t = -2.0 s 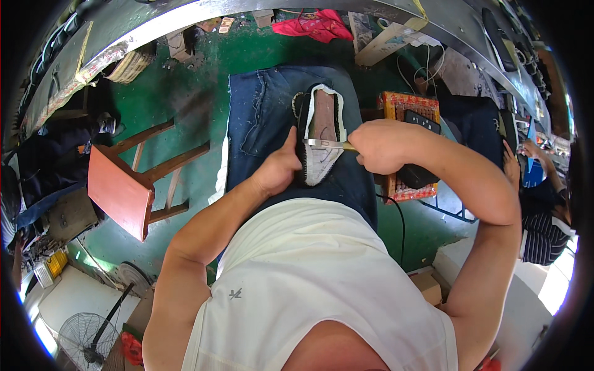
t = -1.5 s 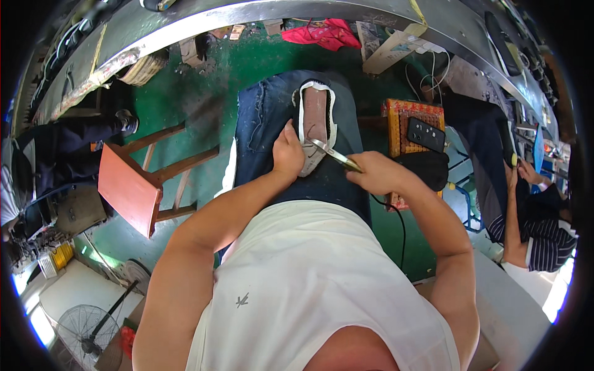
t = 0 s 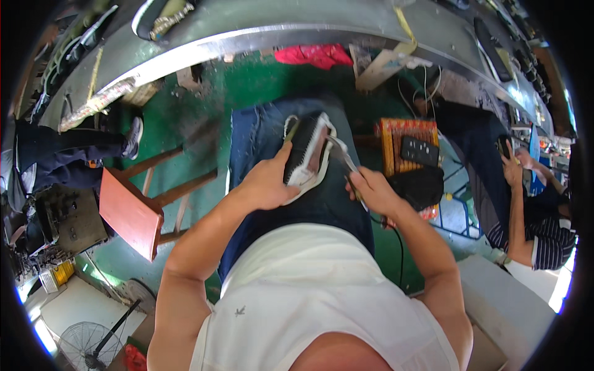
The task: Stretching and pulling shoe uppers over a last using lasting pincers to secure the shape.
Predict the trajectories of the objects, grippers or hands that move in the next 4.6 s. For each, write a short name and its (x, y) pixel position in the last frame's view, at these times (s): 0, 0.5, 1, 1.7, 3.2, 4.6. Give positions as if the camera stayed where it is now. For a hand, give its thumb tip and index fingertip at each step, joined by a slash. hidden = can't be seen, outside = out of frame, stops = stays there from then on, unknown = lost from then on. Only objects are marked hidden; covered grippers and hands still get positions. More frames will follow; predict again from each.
metal lasting pincers: (347, 162) (357, 164) (331, 172) (328, 166) (350, 160) (342, 151)
black loafer on a last: (309, 153) (300, 165) (312, 169) (313, 158) (308, 161) outside
black loafer on a last: (164, 17) (164, 17) (164, 17) (164, 17) (164, 17) outside
left hand: (296, 188)/(281, 143) (312, 112)/(314, 122) (296, 166)/(293, 150) (310, 161)/(301, 132) (310, 143)/(302, 137) outside
right hand: (350, 175)/(350, 185) (358, 188)/(356, 184) (349, 194)/(357, 187) (324, 180)/(327, 188) (348, 170)/(344, 178) (348, 153)/(337, 168)

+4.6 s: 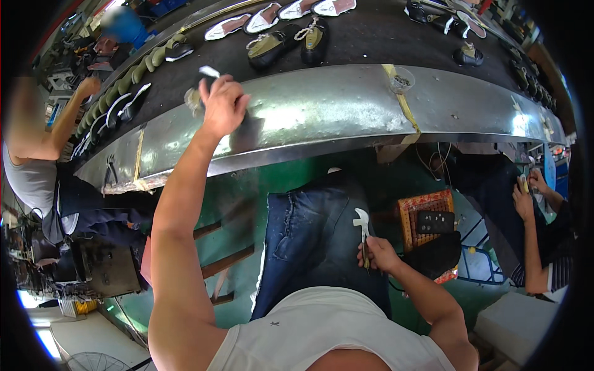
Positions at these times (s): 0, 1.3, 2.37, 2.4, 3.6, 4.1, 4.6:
metal lasting pincers: (364, 236) (370, 231) (362, 248) (371, 243) (378, 256) (362, 255) (362, 241)
black loafer on a last: (202, 91) (329, 242) (319, 232) (321, 236) (343, 253) (346, 261) (344, 247)
left hand: (246, 97)/(234, 93) (333, 243)/(325, 210) (317, 238)/(316, 197) (320, 247)/(317, 204) (329, 277)/(317, 259) (325, 251)/(325, 246) (339, 249)/(324, 223)
right hand: (368, 237)/(360, 250) (363, 255)/(362, 248) (359, 261)/(355, 256) (358, 257)/(354, 251) (374, 268)/(371, 257) (372, 272)/(378, 269) (372, 255)/(376, 246)

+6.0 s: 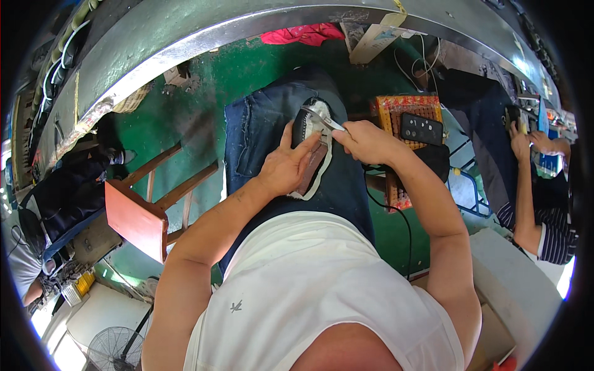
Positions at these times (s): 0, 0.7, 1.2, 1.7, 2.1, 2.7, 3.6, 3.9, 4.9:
metal lasting pincers: (328, 121) (354, 136) (357, 140) (319, 146) (268, 208) (315, 154) (316, 131) (332, 122) (349, 131)
black loafer on a last: (312, 148) (306, 145) (299, 128) (299, 143) (302, 133) (297, 140) (297, 135) (295, 138) (295, 142)
left hand: (308, 156)/(313, 130) (307, 109)/(294, 105) (308, 157)/(280, 126) (306, 176)/(279, 140) (309, 180)/(284, 137) (304, 179)/(279, 138) (277, 130)/(277, 118) (293, 142)/(291, 117) (296, 178)/(275, 136)
right hand: (334, 132)/(348, 144) (357, 141)/(347, 154) (349, 152)/(348, 156) (348, 154)/(333, 129) (302, 203)/(284, 191) (338, 168)/(337, 159) (330, 144)/(331, 127) (337, 141)/(345, 140) (348, 143)/(346, 150)

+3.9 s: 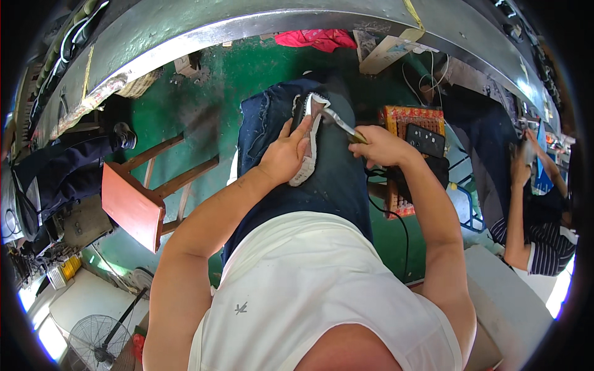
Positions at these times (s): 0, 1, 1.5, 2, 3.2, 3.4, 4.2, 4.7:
metal lasting pincers: (344, 126) (360, 137) (319, 154) (325, 152) (337, 142) (315, 131) (380, 106) (424, 19)
black loafer on a last: (307, 137) (308, 142) (307, 146) (309, 144) (300, 145) (289, 147) (257, 58) outside
left hand: (305, 141)/(306, 117) (305, 176)/(288, 133) (303, 181)/(286, 141) (298, 147)/(291, 139) (289, 168)/(287, 127) (277, 164)/(281, 132) (205, 92)/(217, 45) outside
right hand: (348, 145)/(355, 145) (359, 147)/(354, 155) (330, 174)/(340, 171) (346, 161)/(346, 147) (338, 161)/(343, 162) (322, 162)/(321, 155) (369, 125)/(371, 112) (426, 30)/(434, 11)

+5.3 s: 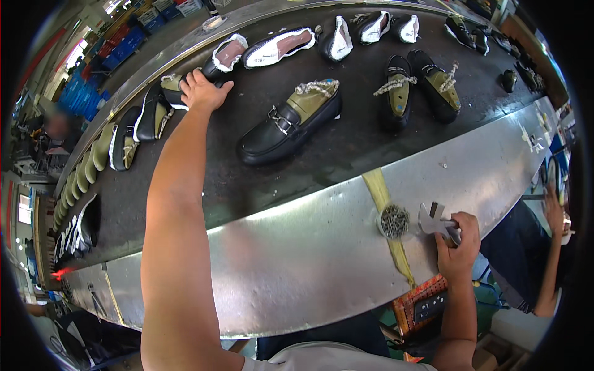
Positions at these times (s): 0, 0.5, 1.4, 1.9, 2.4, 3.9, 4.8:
metal lasting pincers: (441, 225) (433, 222) (327, 109) (238, 66) outside outside outside
black loafer on a last: (178, 91) (172, 109) (138, 203) (145, 304) (136, 278) stops
black loafer on a last: (226, 56) (226, 56) (226, 56) (227, 66) outside outside outside
left hand: (228, 87)/(194, 70) (157, 118)/(151, 110) (116, 244)/(118, 226) (143, 336)/(120, 325) (216, 359)/(182, 346) (297, 366)/(295, 351) outside
right hand: (439, 234)/(454, 217) (433, 234)/(448, 216) (329, 131)/(346, 143) (246, 78)/(255, 73) outside outside outside

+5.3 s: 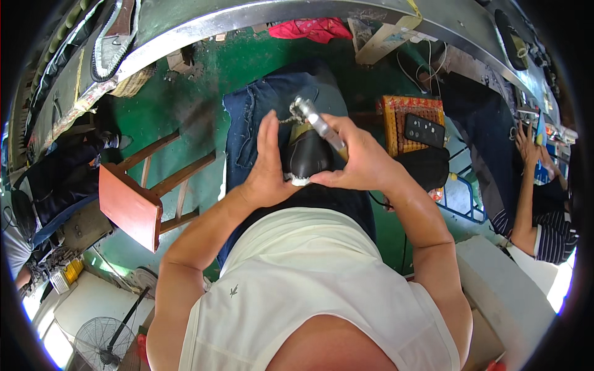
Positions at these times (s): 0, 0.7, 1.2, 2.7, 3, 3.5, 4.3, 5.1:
metal lasting pincers: (323, 128) (332, 129) (345, 133) (328, 154) (318, 151) (322, 154) (320, 116) (316, 154)
black loafer on a last: (307, 154) (297, 149) (307, 151) (313, 147) (307, 149) (302, 136) (306, 143) (308, 147)
left hand: (309, 179)/(290, 126) (285, 122)/(281, 141) (291, 154)/(292, 146) (300, 180)/(294, 139) (291, 153)/(304, 137) (274, 129)/(284, 129) (308, 152)/(304, 125) (304, 180)/(286, 140)
right hand: (315, 181)/(321, 128) (312, 150)/(317, 137) (332, 155)/(333, 139) (371, 169)/(369, 163) (358, 166)/(362, 164) (334, 169)/(339, 159) (326, 129)/(340, 131) (324, 172)/(334, 173)

